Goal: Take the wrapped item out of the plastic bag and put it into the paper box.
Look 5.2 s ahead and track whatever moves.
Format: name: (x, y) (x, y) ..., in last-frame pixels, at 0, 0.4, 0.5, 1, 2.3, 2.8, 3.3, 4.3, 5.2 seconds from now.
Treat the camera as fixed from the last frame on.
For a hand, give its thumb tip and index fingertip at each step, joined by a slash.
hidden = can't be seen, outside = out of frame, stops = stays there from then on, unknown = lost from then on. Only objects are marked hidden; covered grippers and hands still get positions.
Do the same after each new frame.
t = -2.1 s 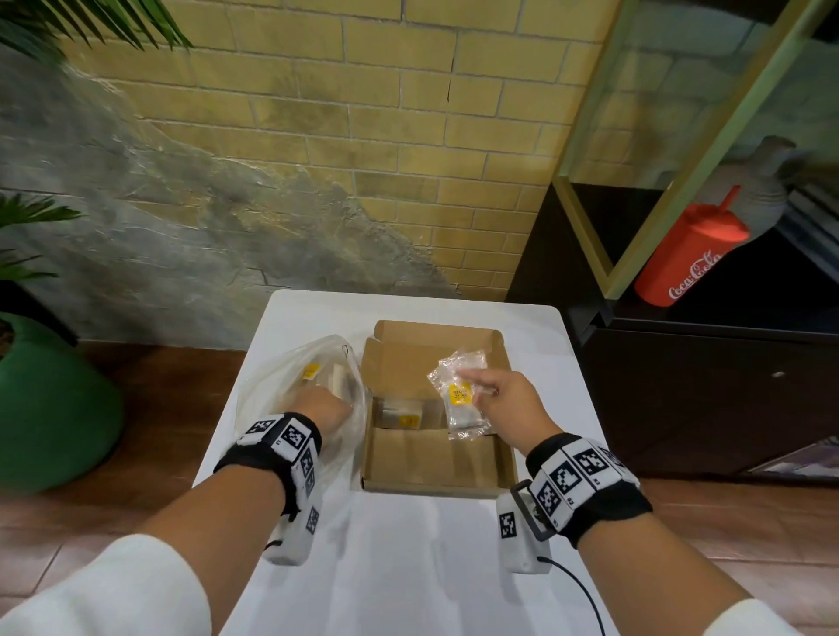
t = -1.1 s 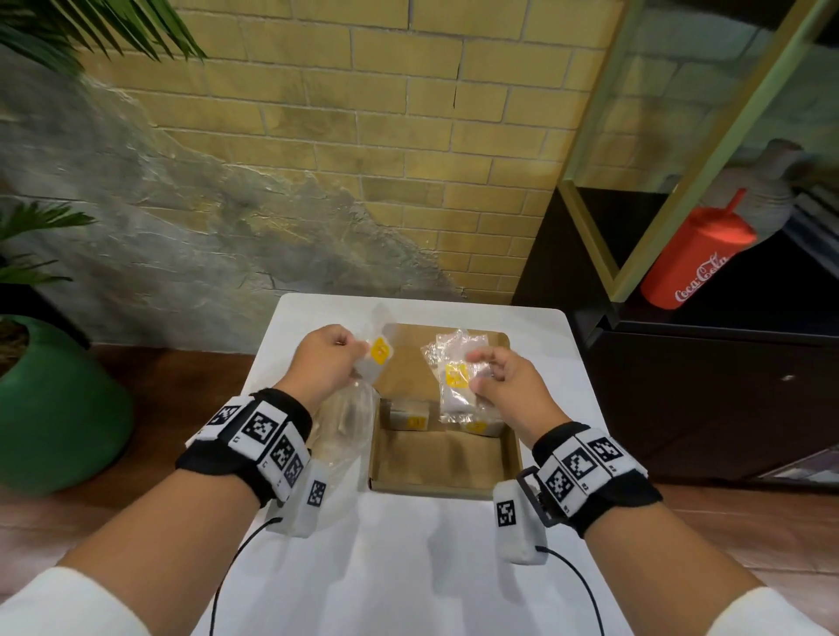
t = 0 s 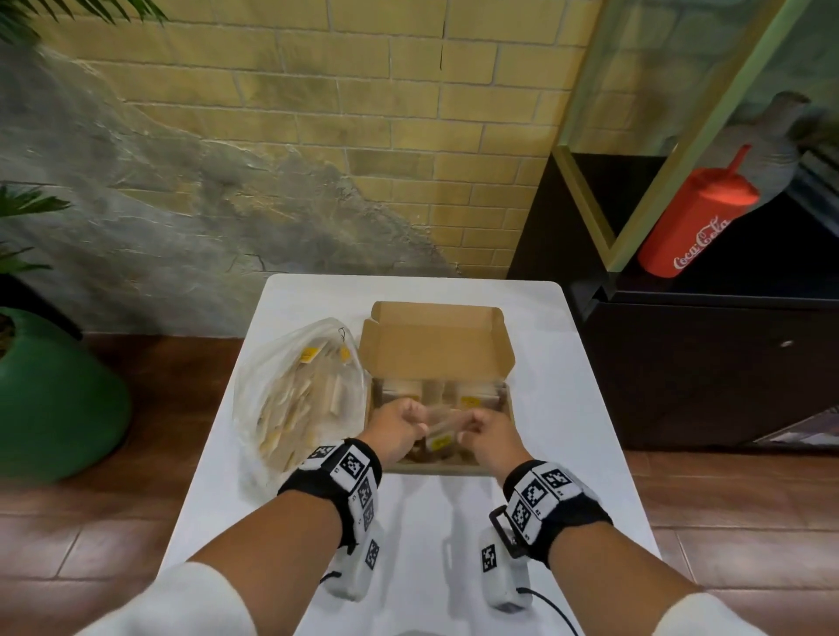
bunch of clear sachets with yellow labels: (440, 430) (440, 432) (441, 433) (478, 382) (477, 398) (479, 399) (479, 399) (474, 404) hidden
left hand: (426, 434)/(427, 424) (401, 434)/(422, 429) (405, 429)/(426, 425) (410, 402)/(411, 402) (407, 420)/(405, 411) (394, 407)/(403, 412) (383, 410)/(400, 410) (385, 388)/(400, 376) (375, 383)/(371, 367)
right hand: (457, 439)/(449, 430) (460, 442)/(462, 437) (459, 443)/(461, 442) (496, 383)/(493, 384) (516, 389)/(502, 391) (514, 387)/(504, 395) (519, 391)/(505, 397) (514, 431)/(496, 406) (477, 438)/(458, 427)

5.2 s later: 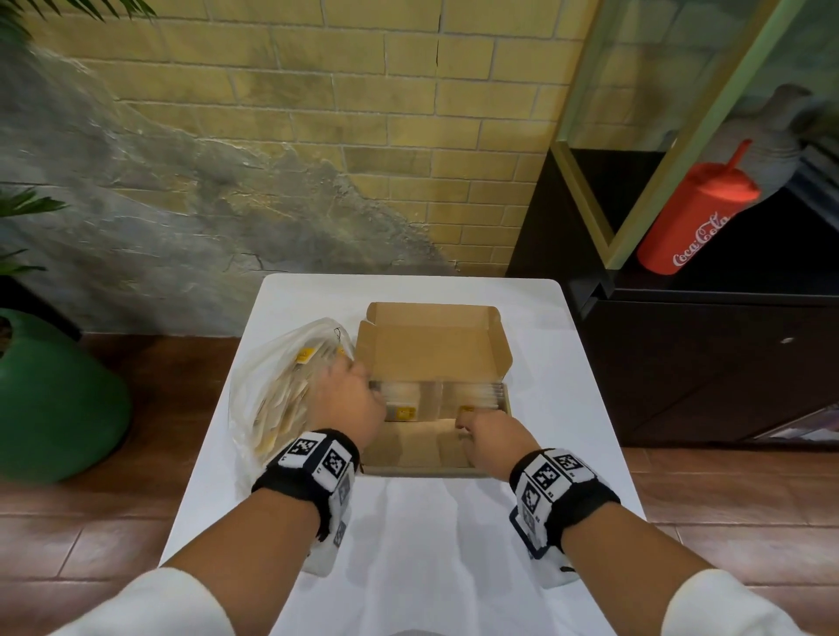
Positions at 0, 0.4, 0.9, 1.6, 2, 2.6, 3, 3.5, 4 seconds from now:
clear sachet with yellow label: hidden hidden (428, 370) (416, 386) (411, 413) (408, 414) (407, 414) (398, 413) (398, 413)
clear sachet with yellow label: hidden hidden (437, 338) (469, 357) (463, 421) (462, 415) (460, 414) hidden hidden
left hand: (372, 384)/(367, 367) (334, 392)/(339, 386) (423, 350)/(438, 340) (400, 385)/(408, 386) (386, 414)/(403, 412) (393, 442)/(397, 439) (385, 414)/(395, 409) (308, 418)/(294, 393) (295, 406)/(294, 412)
right hand: (475, 438)/(456, 427) (458, 421)/(442, 414) (412, 348)/(415, 332) (483, 362)/(473, 369) (486, 414)/(468, 410) (478, 441)/(459, 434) (479, 430)/(461, 422) (467, 426)/(450, 424) (477, 424)/(459, 422)

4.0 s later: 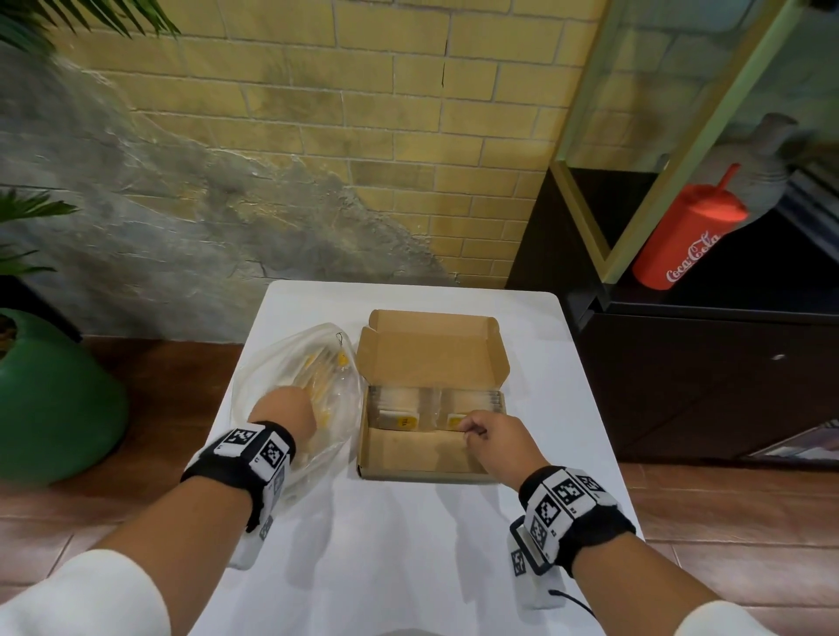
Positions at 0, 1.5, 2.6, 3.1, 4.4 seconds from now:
clear sachet with yellow label: hidden (422, 383) (425, 340) (429, 351) (423, 435)
clear sachet with yellow label: hidden (460, 355) (476, 325) (473, 359) (451, 441)
left hand: (298, 409)/(296, 415) (429, 355)/(430, 349) (418, 318)/(417, 331) (426, 325)/(435, 332) (409, 426)/(435, 408)
right hand: (476, 430)/(458, 428) (451, 369)/(445, 354) (482, 327)/(483, 333) (483, 337)/(483, 351) (456, 421)/(432, 406)

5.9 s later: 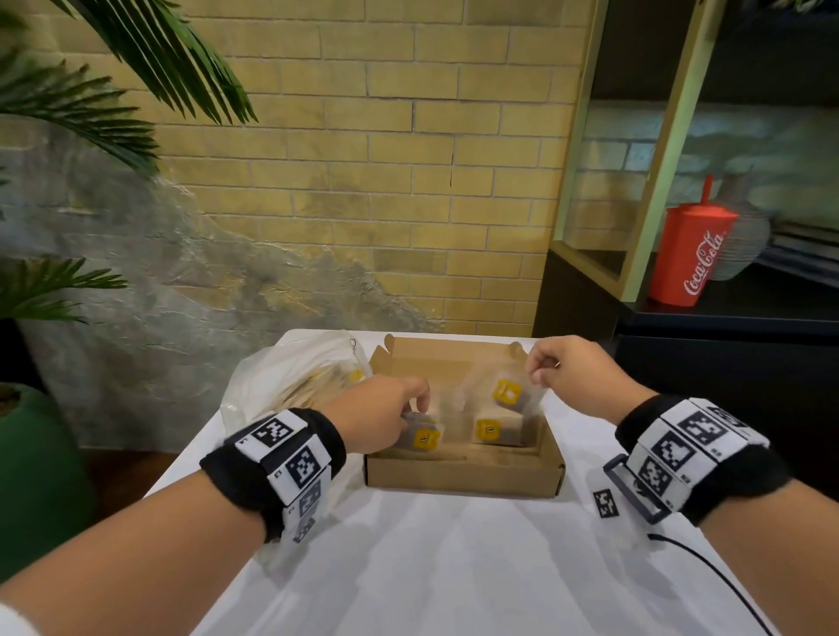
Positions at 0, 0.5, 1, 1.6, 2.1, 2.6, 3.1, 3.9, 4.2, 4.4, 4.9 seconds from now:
clear sachet with yellow label: (423, 433) (429, 439) (425, 442) (462, 366) (455, 366) (425, 432) (426, 428) (424, 425) (412, 427) stops
clear sachet with yellow label: (506, 391) (495, 394) (499, 427) (475, 361) (467, 402) (493, 443) (498, 432) (494, 422) hidden hidden hidden
left hand: (401, 415)/(425, 409) (415, 426)/(427, 428) (416, 424)/(419, 435) (450, 370)/(456, 378) (445, 377)/(451, 382) (409, 411)/(423, 417) (408, 408)/(428, 404) (421, 437)/(420, 427) (354, 371)/(362, 378) (315, 378)/(316, 388) (283, 413)/(271, 422)
right hand: (539, 372)/(528, 376) (524, 374)/(512, 380) (534, 407)/(507, 395) (473, 362)/(474, 381) (467, 391)/(469, 394) (488, 440)/(491, 438) (514, 402)/(503, 405) (485, 439)/(485, 440) (473, 472)/(467, 451) (488, 463)/(462, 460) (489, 462)/(464, 465)

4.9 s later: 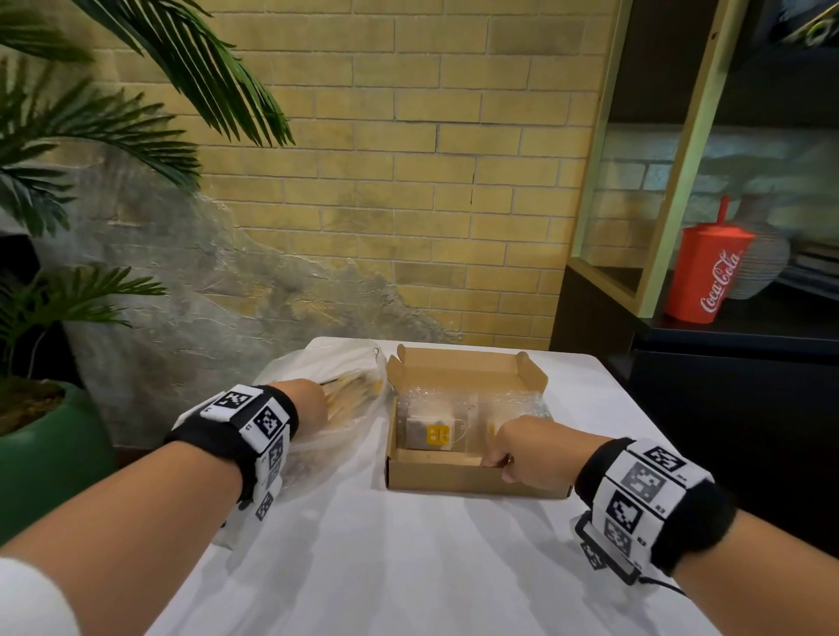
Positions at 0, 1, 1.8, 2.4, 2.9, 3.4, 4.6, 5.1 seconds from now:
bunch of clear sachets with yellow labels: hidden (454, 395) (454, 320) (485, 329) (487, 351) (491, 362) (515, 339) (489, 341)
crinkled clear sachets with yellow labels: hidden hidden hidden hidden hidden hidden (406, 338) (451, 357)
left hand: (314, 412)/(301, 421) (444, 375)/(456, 372) (427, 323)/(442, 323) (365, 356)/(354, 363) (345, 397)/(328, 390) (331, 365)/(320, 366) (386, 329)/(387, 321) (447, 343)/(444, 330)
right hand: (506, 464)/(482, 468) (485, 386)/(464, 311) (451, 371)/(454, 319) (499, 336)/(501, 311) (507, 365)/(481, 368) (512, 373)/(486, 377) (513, 375)/(504, 339) (496, 370)/(491, 321)

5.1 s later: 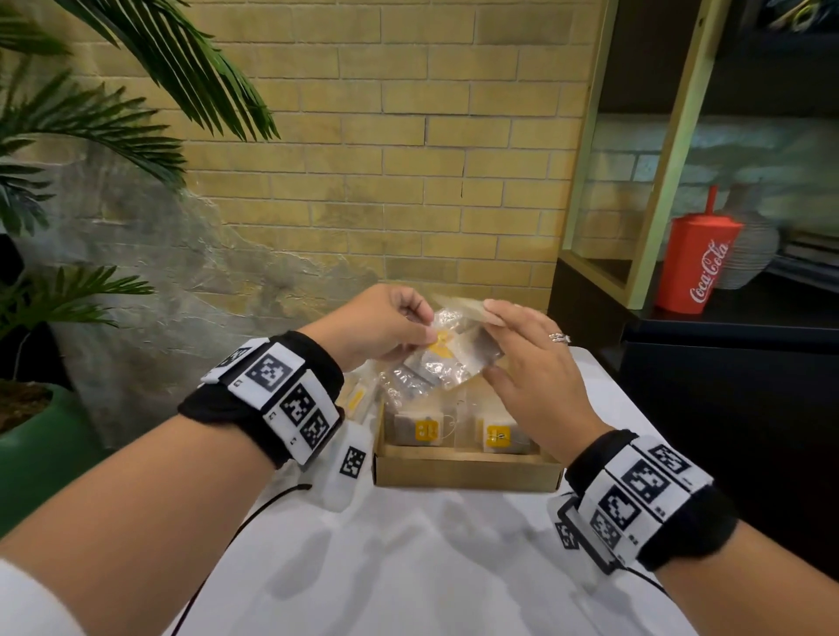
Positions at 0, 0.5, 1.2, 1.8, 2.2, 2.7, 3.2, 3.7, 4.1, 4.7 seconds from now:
bunch of clear sachets with yellow labels: (475, 334) (526, 336) (484, 336) (478, 346) (528, 345) (470, 419) (457, 429) (468, 427) (469, 422) (486, 392)
crinkled clear sachets with yellow labels: (437, 351) (431, 347) (458, 347) (465, 312) (431, 340) hidden hidden hidden hidden hidden
left hand: (432, 337)/(428, 324) (421, 337)/(414, 331) (457, 345)/(452, 330) (456, 334)/(441, 322) (427, 318)/(427, 312) (451, 353)/(463, 383) (447, 348)/(454, 376) (458, 419)/(454, 418) (439, 410)/(444, 406) (452, 382)/(462, 378)
right hand: (482, 364)/(476, 314) (539, 338)/(544, 303) (476, 346)/(474, 360) (479, 348)/(476, 364) (515, 361)/(552, 301) (475, 425)/(459, 398) (467, 430)/(458, 429) (480, 446)/(473, 422) (482, 409)/(473, 409) (497, 365)/(485, 362)

